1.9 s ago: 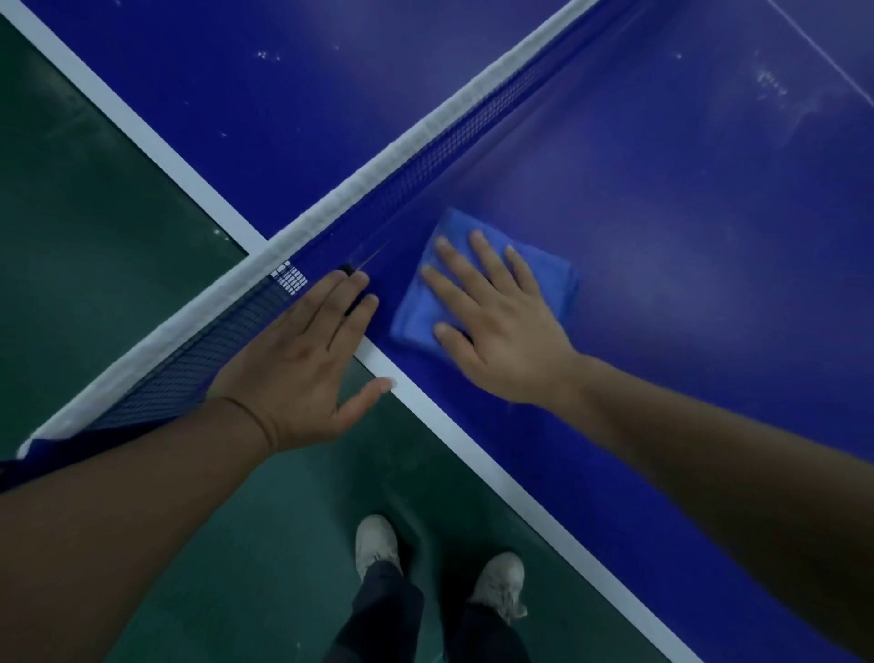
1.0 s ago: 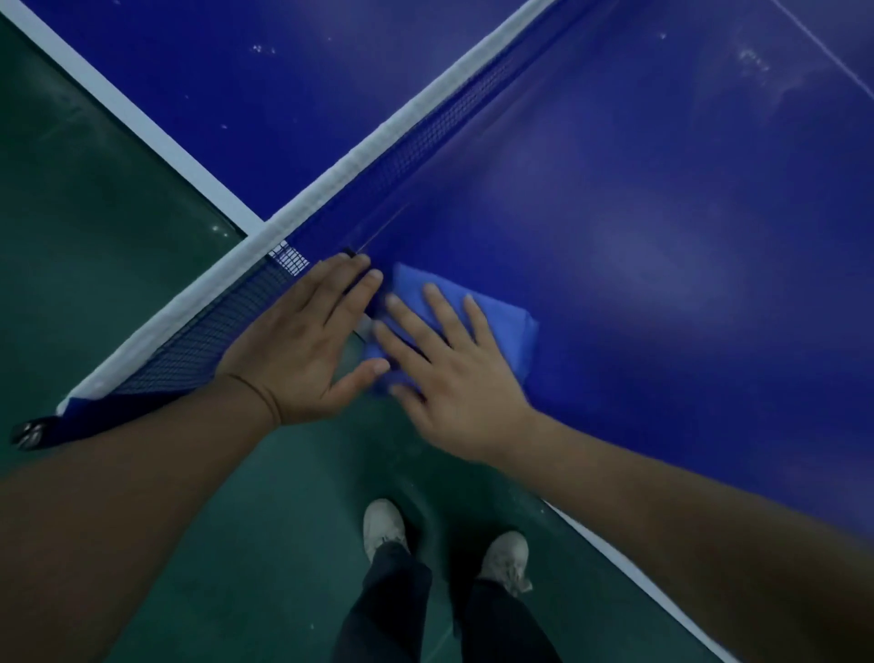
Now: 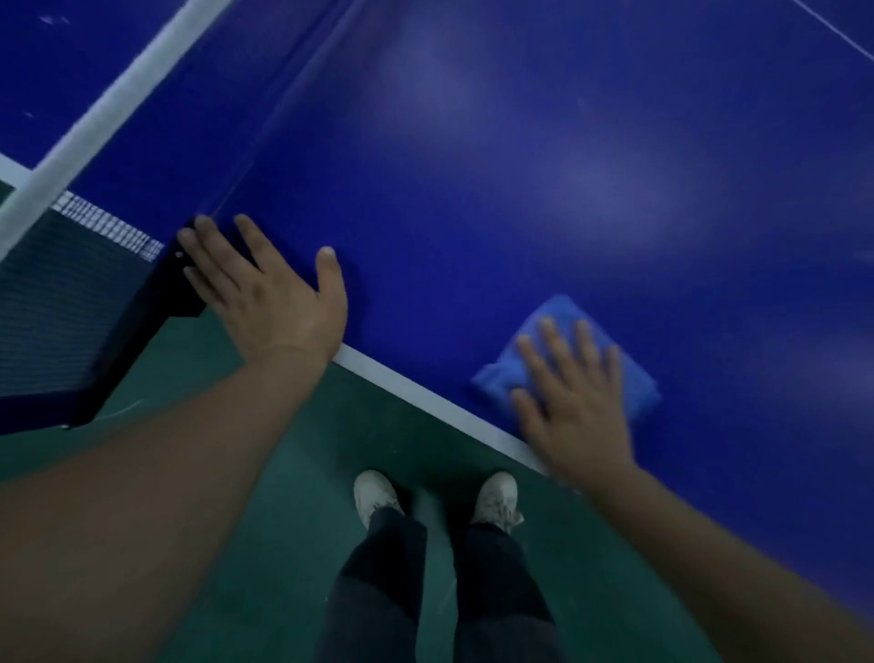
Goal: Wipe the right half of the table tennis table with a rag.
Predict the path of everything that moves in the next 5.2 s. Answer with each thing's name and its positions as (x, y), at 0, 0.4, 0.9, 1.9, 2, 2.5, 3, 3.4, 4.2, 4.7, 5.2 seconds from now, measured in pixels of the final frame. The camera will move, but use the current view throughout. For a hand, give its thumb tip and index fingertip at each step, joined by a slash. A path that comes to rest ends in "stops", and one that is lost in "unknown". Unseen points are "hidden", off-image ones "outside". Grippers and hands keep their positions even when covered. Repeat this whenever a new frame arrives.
blue folded rag: (567, 379) (533, 344) (686, 408) (830, 260) (737, 297) (694, 343) (692, 441) (720, 293) (505, 359) (521, 231) (645, 116)
left hand: (324, 253)/(229, 220) (320, 255)/(243, 211) (566, 330)/(544, 274) (573, 342)/(550, 294) (573, 344)/(549, 296) (583, 338)/(559, 294) (462, 348)/(433, 301) (383, 286)/(349, 241) (384, 289)/(358, 246) (390, 291)/(358, 249) (451, 118)/(408, 82)
right hand: (518, 387)/(524, 338) (483, 363)/(484, 316) (644, 398)/(652, 364) (826, 242)/(853, 226) (710, 293)/(721, 261) (658, 334)/(673, 294) (663, 407)/(690, 374) (695, 253)/(726, 231) (460, 384)/(449, 333) (476, 235)/(482, 193) (613, 93)/(630, 66)

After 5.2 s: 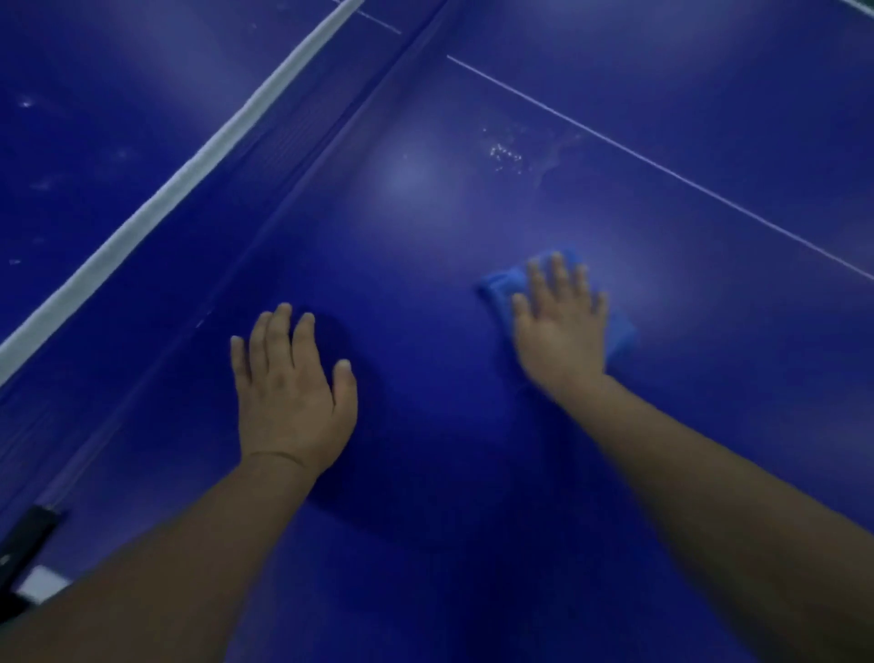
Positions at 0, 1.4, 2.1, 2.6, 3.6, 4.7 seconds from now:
blue folded rag: (557, 314) (487, 185) (526, 111) (478, 68) (484, 153) (409, 262)
left hand: (335, 360)/(297, 319) (347, 364)/(308, 333) (347, 368)/(313, 333) (347, 348)/(313, 333) (344, 362)/(313, 333) (342, 355)/(317, 326)
right hand: (521, 297)/(539, 265) (462, 173)/(456, 153) (501, 83)/(509, 70) (448, 49)/(457, 28) (452, 141)/(448, 121) (369, 249)/(381, 216)

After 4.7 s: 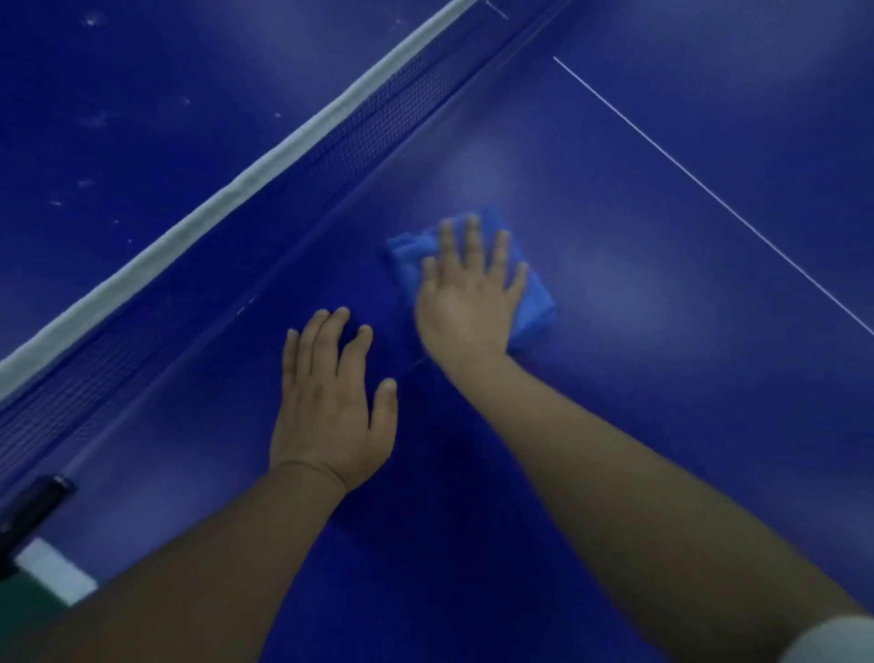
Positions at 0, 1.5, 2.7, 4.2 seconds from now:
blue folded rag: (471, 284) (271, 541) (674, 383) outside
left hand: (386, 378)/(362, 335) (122, 569)/(112, 472) (333, 481)/(316, 411) (157, 598)/(162, 531)
right hand: (433, 263)/(451, 227) (222, 597)/(187, 545) (646, 354)/(666, 320) outside/(291, 601)

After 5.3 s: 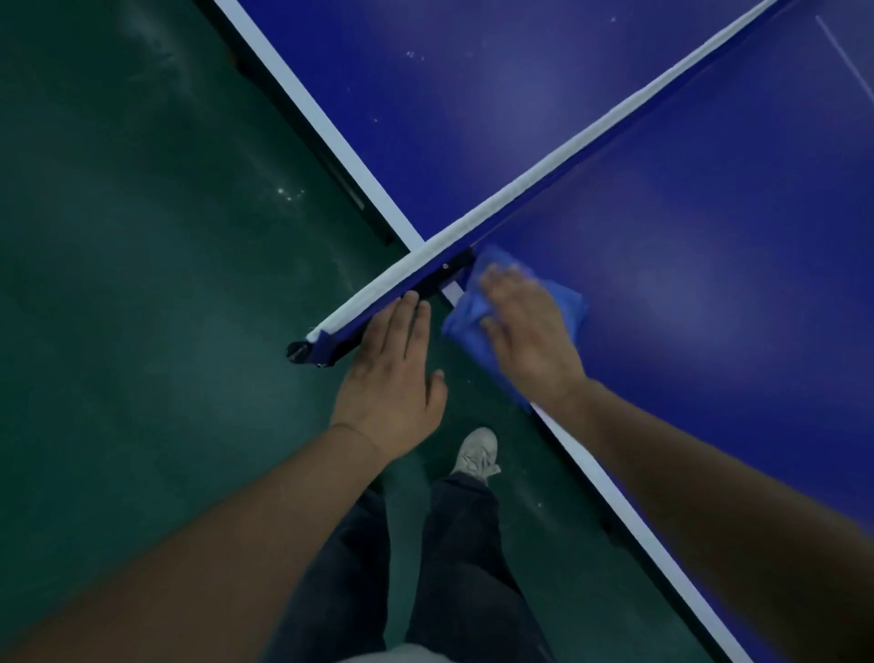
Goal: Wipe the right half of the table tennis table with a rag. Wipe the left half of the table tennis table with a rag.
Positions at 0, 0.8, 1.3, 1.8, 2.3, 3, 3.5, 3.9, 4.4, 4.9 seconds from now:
blue folded rag: (516, 317) (515, 312) (594, 278) (583, 252) (417, 451) (158, 255) outside (383, 68) (425, 68) (440, 65)
left hand: (436, 370)/(415, 303) (448, 366)/(415, 306) (449, 363)/(413, 304) (449, 365)/(414, 304) (386, 444)/(364, 382) (160, 226)/(202, 222) outside (390, 85)/(405, 92) (422, 96)/(476, 99) (433, 106)/(489, 99)
right hand: (491, 314)/(495, 274) (500, 298)/(492, 281) (588, 252)/(594, 238) (570, 224)/(581, 197) (417, 412)/(417, 386) (178, 221)/(207, 190) (342, 153)/(383, 159) (391, 186)/(423, 204) (438, 224)/(438, 259) (434, 225)/(432, 254)

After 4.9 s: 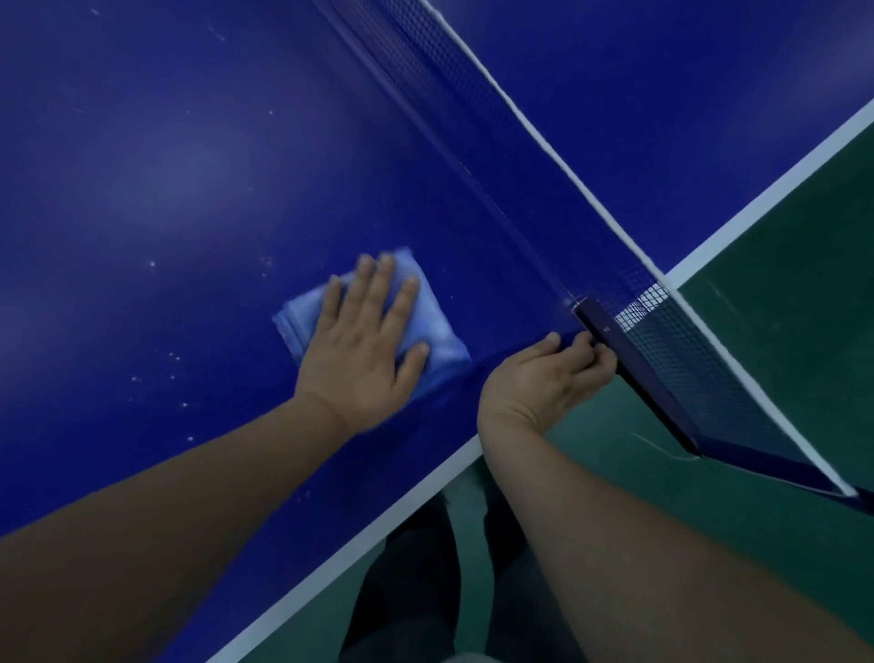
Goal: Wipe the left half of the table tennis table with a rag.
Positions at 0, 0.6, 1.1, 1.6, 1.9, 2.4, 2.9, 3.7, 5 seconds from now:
blue folded rag: (371, 332) (325, 359) (343, 282) (478, 330) (512, 331) (492, 316) (486, 318) (408, 359) (362, 251)
left hand: (422, 340)/(404, 274) (376, 358)/(354, 291) (396, 279)/(364, 218) (521, 348)/(529, 284) (556, 350)/(567, 289) (531, 329)/(549, 275) (534, 331)/(534, 267) (453, 358)/(435, 301) (404, 242)/(377, 183)
right hand: (555, 337)/(572, 337) (532, 339)/(574, 338) (501, 357)/(559, 333) (534, 389)/(568, 356) (593, 398)/(609, 364) (626, 410)/(634, 367) (617, 417)/(628, 366) (586, 416)/(599, 369) (486, 301)/(502, 258)

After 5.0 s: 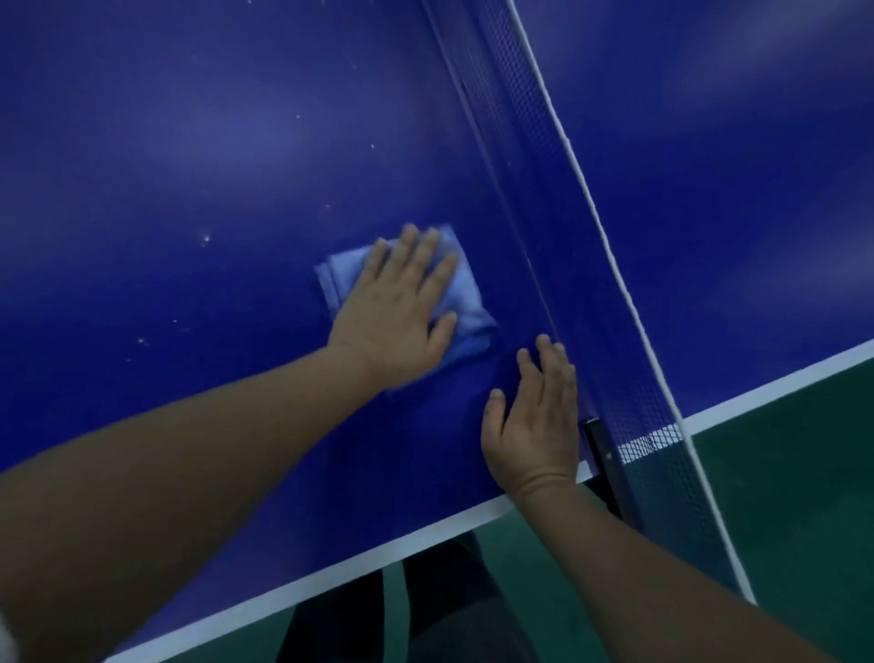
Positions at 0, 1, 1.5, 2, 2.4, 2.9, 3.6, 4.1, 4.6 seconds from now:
blue folded rag: (406, 301) (324, 270) (265, 206) (340, 208) (378, 101) (340, 73) (228, 112) (273, 5) outside
left hand: (448, 308)/(442, 246) (391, 289)/(358, 221) (334, 200)/(278, 146) (393, 234)/(377, 165) (436, 107)/(411, 55) (409, 73)/(368, 32) (302, 124)/(266, 75) (335, 10)/outside outside
right hand: (503, 388)/(529, 352) (472, 387)/(518, 335) (453, 246)/(478, 201) (450, 247)/(472, 206) (453, 245)/(473, 207) (454, 248)/(472, 209) (392, 93)/(425, 55) (399, 96)/(427, 66) (401, 99)/(424, 72)

